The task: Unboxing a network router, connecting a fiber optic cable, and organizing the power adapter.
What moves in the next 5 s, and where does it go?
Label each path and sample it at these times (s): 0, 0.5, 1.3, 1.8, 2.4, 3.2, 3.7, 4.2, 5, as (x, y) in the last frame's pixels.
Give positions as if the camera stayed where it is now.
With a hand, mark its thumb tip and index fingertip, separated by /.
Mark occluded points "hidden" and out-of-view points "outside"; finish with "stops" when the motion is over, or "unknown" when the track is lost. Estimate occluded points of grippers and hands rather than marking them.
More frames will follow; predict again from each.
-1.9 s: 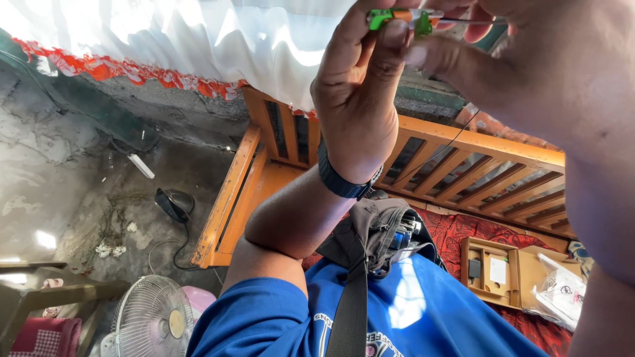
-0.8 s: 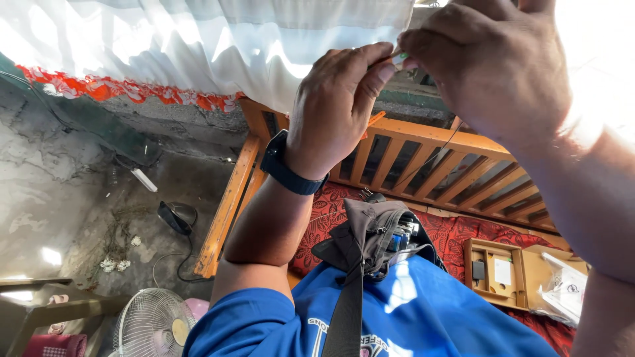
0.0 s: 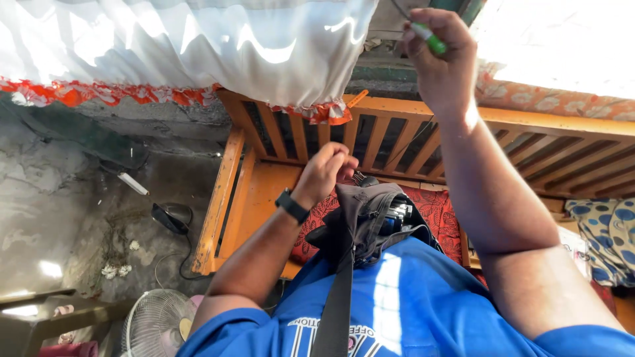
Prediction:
fiber optic cable with green connector: (431, 40) (356, 61) hidden hidden (300, 221) stops
small orange plastic tool: (357, 98) (357, 98) (357, 98) (357, 98) (357, 98) (424, 140) (465, 165) (490, 225) (575, 271)
left hand: (341, 153)/(348, 154) (341, 85)/(340, 76) (405, 173)/(409, 170) (426, 238)/(425, 230) (412, 209)/(412, 211) (397, 195)/(385, 199) (418, 178)/(415, 178) (520, 190)/(513, 190) (495, 271)/(488, 236)
right hand: (405, 37)/(407, 24) (354, 65)/(353, 53) (419, 187)/(420, 178) (446, 204)/(443, 198) (431, 101)/(432, 99) (390, 98)/(389, 96) (456, 198)/(451, 190) (487, 229)/(493, 219) (533, 284)/(529, 272)

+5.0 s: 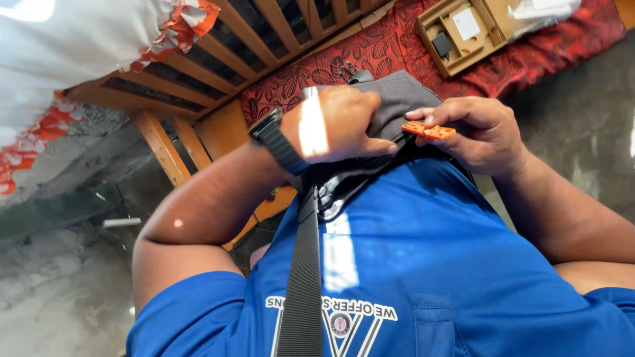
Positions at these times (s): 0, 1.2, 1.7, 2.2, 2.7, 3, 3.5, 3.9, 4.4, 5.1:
white router with antennas: (544, 8) (544, 8) (544, 8) (544, 8) (544, 8) (544, 8) (566, 27) (557, 30) (598, 6) (560, 6)
clear plastic bag: (544, 11) (544, 11) (544, 11) (544, 11) (544, 11) (544, 11) (557, 29) (553, 29) outside outside
left hand: (392, 149)/(373, 110) (554, 220)/(531, 209) outside/(627, 225) outside outside (607, 26)/(593, 27) (536, 37)/(525, 46) (531, 49)/(525, 38) outside outside
right hand: (436, 138)/(429, 125) (509, 226)/(522, 226) (571, 232)/(582, 242) (628, 195)/(631, 191) outside (615, 28)/(607, 32) (573, 35)/(585, 37) (587, 22)/(573, 38) (610, 16)/(607, 2) outside/(584, 2)

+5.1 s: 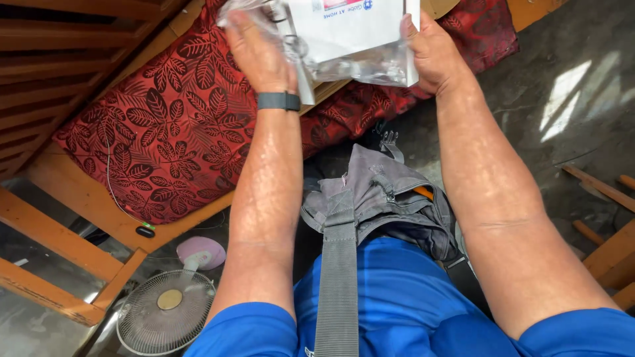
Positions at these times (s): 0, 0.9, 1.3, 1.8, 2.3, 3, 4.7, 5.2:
white router with antennas: (352, 28) (341, 48) (324, 46) (293, 47) (229, 78) (241, 93) (201, 74) (201, 74)
clear plastic bag: (303, 45) (217, 72) (217, 72) hidden hidden hidden hidden hidden
black power adapter with cord: (255, 77) (255, 77) (255, 77) (255, 77) (255, 77) (255, 77) outside outside
left hand: (235, 13)/(247, 1) (303, 79)/(295, 21) (307, 57)/(286, 36) (271, 54)/(266, 38) (205, 97)/(220, 84) (227, 115)/(236, 107) (216, 142)/(222, 140) (143, 269)/(151, 259)
right hand: (408, 19)/(391, 10) (404, 44)/(386, 38) (377, 50)/(366, 38) (370, 18)/outside unknown

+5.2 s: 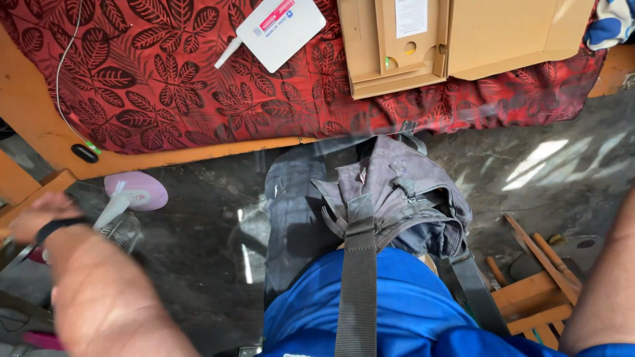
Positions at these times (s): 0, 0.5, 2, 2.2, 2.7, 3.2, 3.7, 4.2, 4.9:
white router with antennas: (281, 29) (281, 29) (277, 84) (288, 103) (329, 141) (349, 148) (345, 150) (329, 134) (250, 67)
black power adapter with cord: (588, 53) (542, 29) (472, 97) stops
left hand: (10, 221)/(27, 206) (269, 119)/(278, 106) (233, 121)/(247, 54) (237, 149)/(251, 70) (283, 210)/(287, 98) (297, 208)/(295, 96) (299, 229)/(312, 111) (319, 207)/(236, 104) (244, 119)/(255, 101)

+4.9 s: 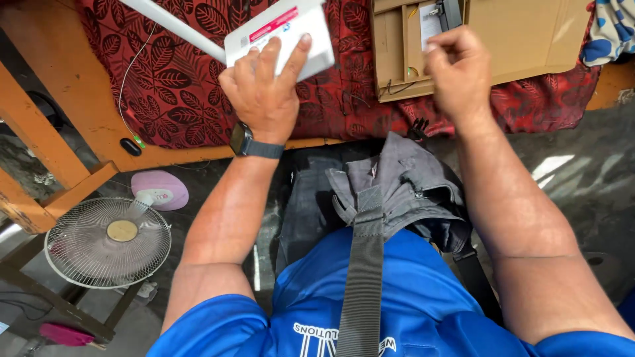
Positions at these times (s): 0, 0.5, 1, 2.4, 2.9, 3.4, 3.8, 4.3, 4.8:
fiber optic cable with green connector: (139, 142) (139, 142) (139, 142) (139, 142) (139, 142) (139, 142) (94, 103) (217, 93) (250, 64)
white router with antennas: (281, 42) (307, 53) (309, 54) (320, 45) (320, 45) (334, 10) (335, 14) (352, 28) (334, 32)
black power adapter with cord: (449, 13) (445, 22) (455, 56) (324, 119) (338, 96) (255, 48) (245, 32) (310, 66) (287, 68)
left hand: (281, 64)/(301, 32) (316, 65)/(289, 36) (313, 63)/(286, 33) (306, 170)/(302, 163) (252, 151)/(251, 146) (124, 91)/(114, 82) (114, 105)/(112, 105) (214, 93)/(215, 85) (252, 73)/(251, 74)
right hand: (430, 46)/(432, 46) (428, 46)/(456, 14) (454, 69)/(463, 53) (338, 95)/(344, 86) (357, 80)/(378, 75) (296, 53)/(303, 26) (288, 41)/(293, 10) (331, 52)/(342, 53) (308, 38)/(287, 13)

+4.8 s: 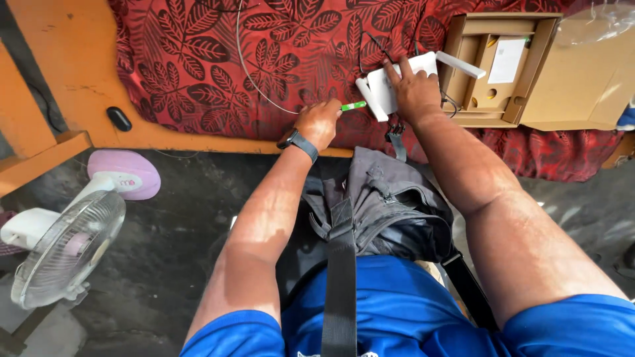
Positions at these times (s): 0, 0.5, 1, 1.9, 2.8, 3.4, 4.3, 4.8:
fiber optic cable with green connector: (351, 106) (374, 119) outside hidden outside outside outside outside
white router with antennas: (403, 83) (430, 76) outside outside outside outside outside outside
black power adapter with cord: (440, 125) (469, 123) hidden hidden hidden hidden hidden hidden
left hand: (338, 112)/(335, 113) (361, 144)/(364, 120) outside unknown
right hand: (403, 90)/(387, 61) (437, 132)/(448, 62) unknown

